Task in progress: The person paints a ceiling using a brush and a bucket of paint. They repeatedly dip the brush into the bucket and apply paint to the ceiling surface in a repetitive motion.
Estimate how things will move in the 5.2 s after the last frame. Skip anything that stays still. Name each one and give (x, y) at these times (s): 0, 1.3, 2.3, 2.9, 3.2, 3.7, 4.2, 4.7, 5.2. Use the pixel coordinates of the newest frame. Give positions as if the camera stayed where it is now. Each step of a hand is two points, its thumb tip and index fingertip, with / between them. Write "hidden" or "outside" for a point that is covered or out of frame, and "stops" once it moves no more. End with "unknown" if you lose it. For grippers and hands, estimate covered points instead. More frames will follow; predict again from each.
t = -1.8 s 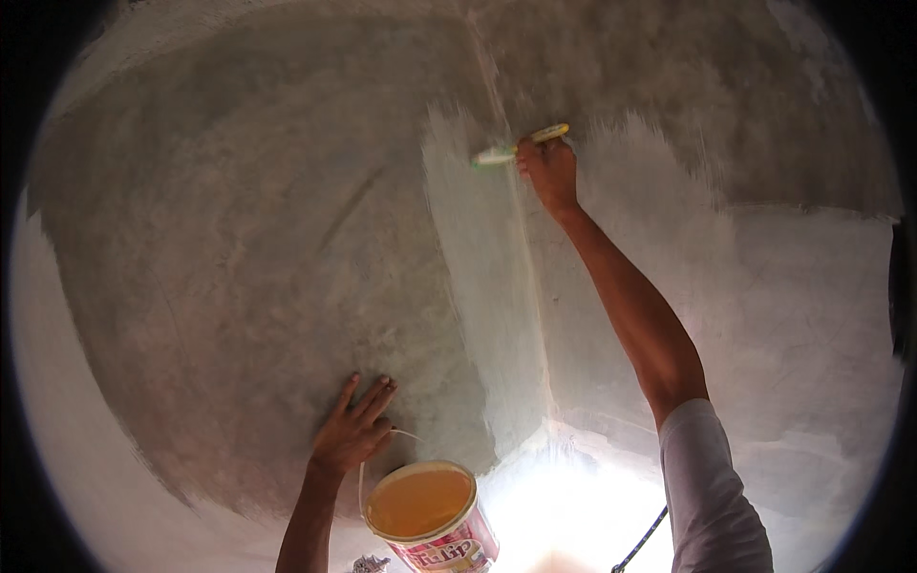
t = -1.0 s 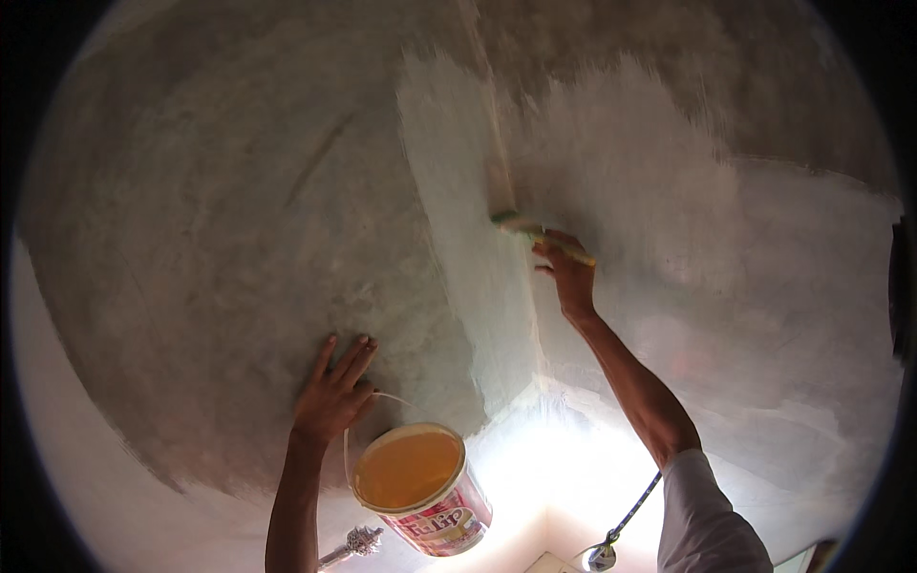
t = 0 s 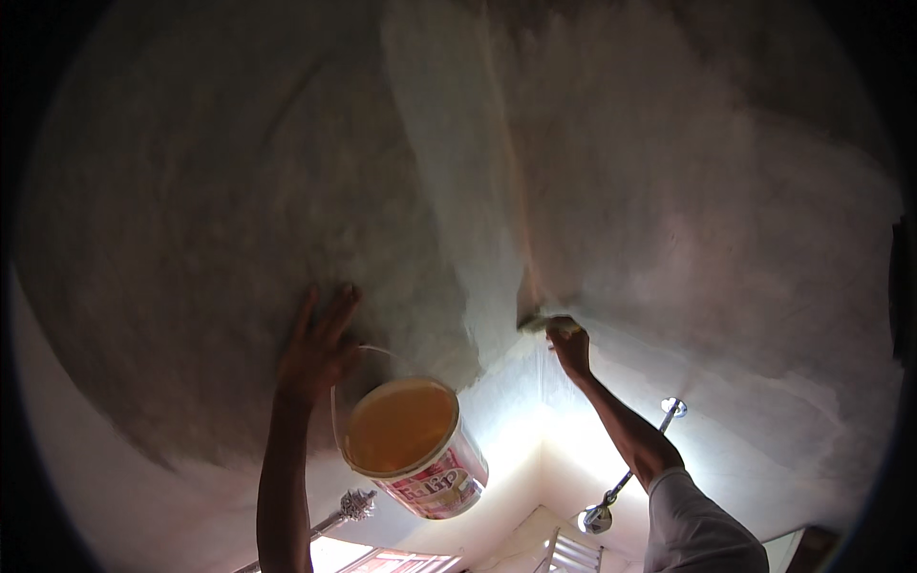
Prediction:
red and white paint bucket: (414, 448) (413, 447) (412, 447) (412, 448) (413, 448) (411, 447) (412, 449) (404, 456) (383, 469)
green-bristled paintbrush: (549, 325) (508, 368) (491, 379) (499, 415) (487, 393) (500, 415) (483, 367) (535, 380) (629, 370)
left hand: (360, 353)/(345, 348) (355, 357)/(348, 349) (357, 357)/(350, 348) (356, 357)/(347, 348) (359, 353)/(348, 345) (359, 354)/(349, 346) (357, 353)/(352, 343) (329, 353)/(331, 310) (290, 344)/(287, 297)
right hand: (549, 327)/(550, 323) (527, 381)/(523, 368) (509, 391)/(503, 377) (511, 423)/(511, 414) (501, 404)/(496, 393) (511, 424)/(510, 416) (504, 385)/(499, 372) (549, 394)/(546, 382) (655, 380)/(644, 369)

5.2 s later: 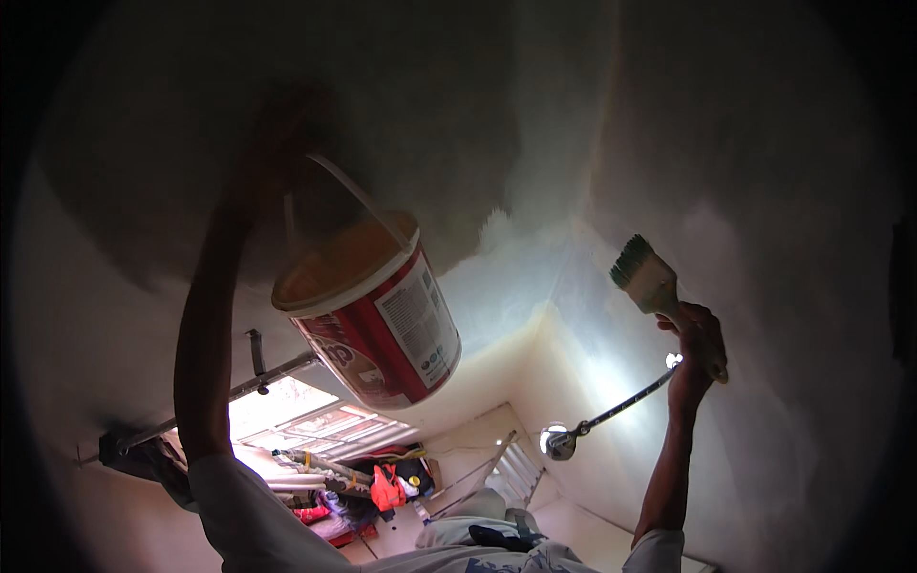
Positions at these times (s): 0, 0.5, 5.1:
red and white paint bucket: (370, 309) (389, 300) (382, 311)
green-bristled paintbrush: (665, 301) (679, 450) (663, 423)
left hand: (309, 150)/(318, 97) (320, 174)/(303, 145) (329, 148)/(321, 126)
right hand: (687, 325)/(679, 308) (683, 416)/(676, 413) (674, 366)/(673, 373)

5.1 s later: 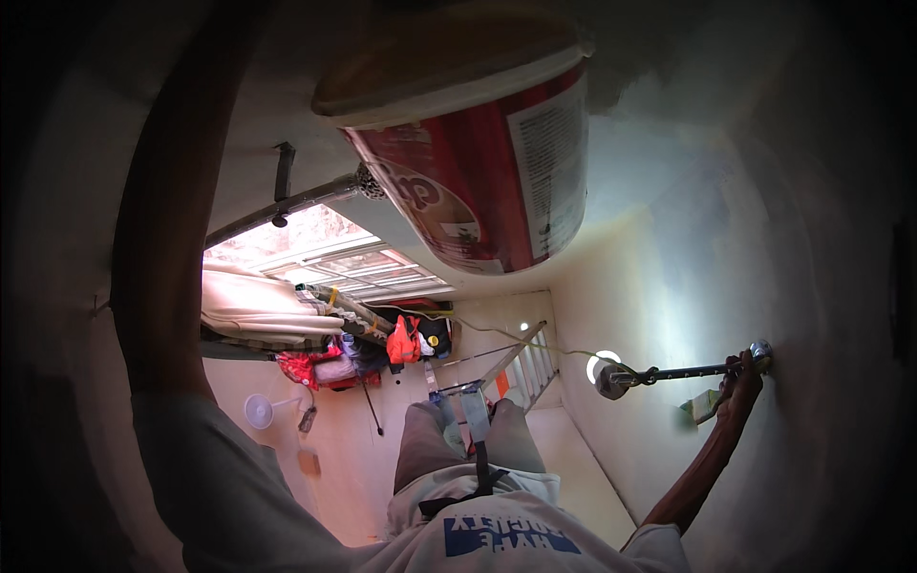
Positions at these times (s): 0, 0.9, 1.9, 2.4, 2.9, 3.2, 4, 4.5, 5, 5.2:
red and white paint bucket: (466, 143) (498, 121) (484, 252) (485, 333) (461, 352) (444, 355) (404, 373) (396, 359) (403, 380) (404, 380)
green-bristled paintbrush: (709, 403) (722, 395) (660, 411) (597, 423) (557, 362) (535, 359) (532, 370) (383, 395) (385, 376) (397, 374)
left hand: outside outside (523, 106)/(523, 91) (509, 303)/(501, 320) (403, 320)/(412, 323) (375, 347)/(383, 343) (372, 398)/(361, 394) (374, 391)/(366, 387) (382, 404)/(375, 399) (381, 404)/(373, 398)
right hand: (747, 349)/(741, 355) (760, 347)/(754, 352) (756, 359)/(758, 360) (602, 336)/(595, 318) (541, 344)/(538, 338) (510, 343)/(515, 325) (535, 324)/(527, 319) (393, 410)/(387, 389) (386, 388)/(385, 377) (400, 383)/(402, 371)

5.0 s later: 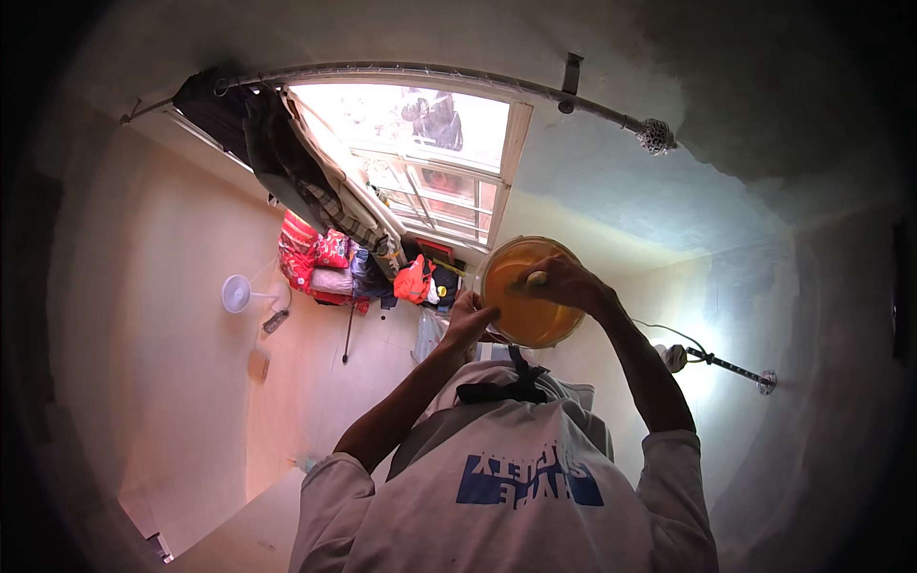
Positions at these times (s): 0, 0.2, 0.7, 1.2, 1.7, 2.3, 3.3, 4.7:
red and white paint bucket: (532, 294) (535, 293) (531, 288) (519, 279) (510, 272) (505, 277) (489, 288) (496, 295)
green-bristled paintbrush: (527, 282) (519, 288) (526, 277) (567, 265) (574, 261) (641, 148) hidden outside
left hand: (500, 309)/(487, 304) (501, 308)/(487, 302) (498, 304)/(484, 299) (488, 297)/(478, 294) (479, 296)/(468, 293) (476, 298)/(474, 293) (464, 313)/(459, 305) (469, 320)/(462, 314)
right hand: (527, 293)/(523, 284) (522, 296)/(521, 288) (518, 285)/(518, 276) (594, 258)/(577, 258) (613, 267)/(589, 260) (658, 147)/(654, 133) unknown

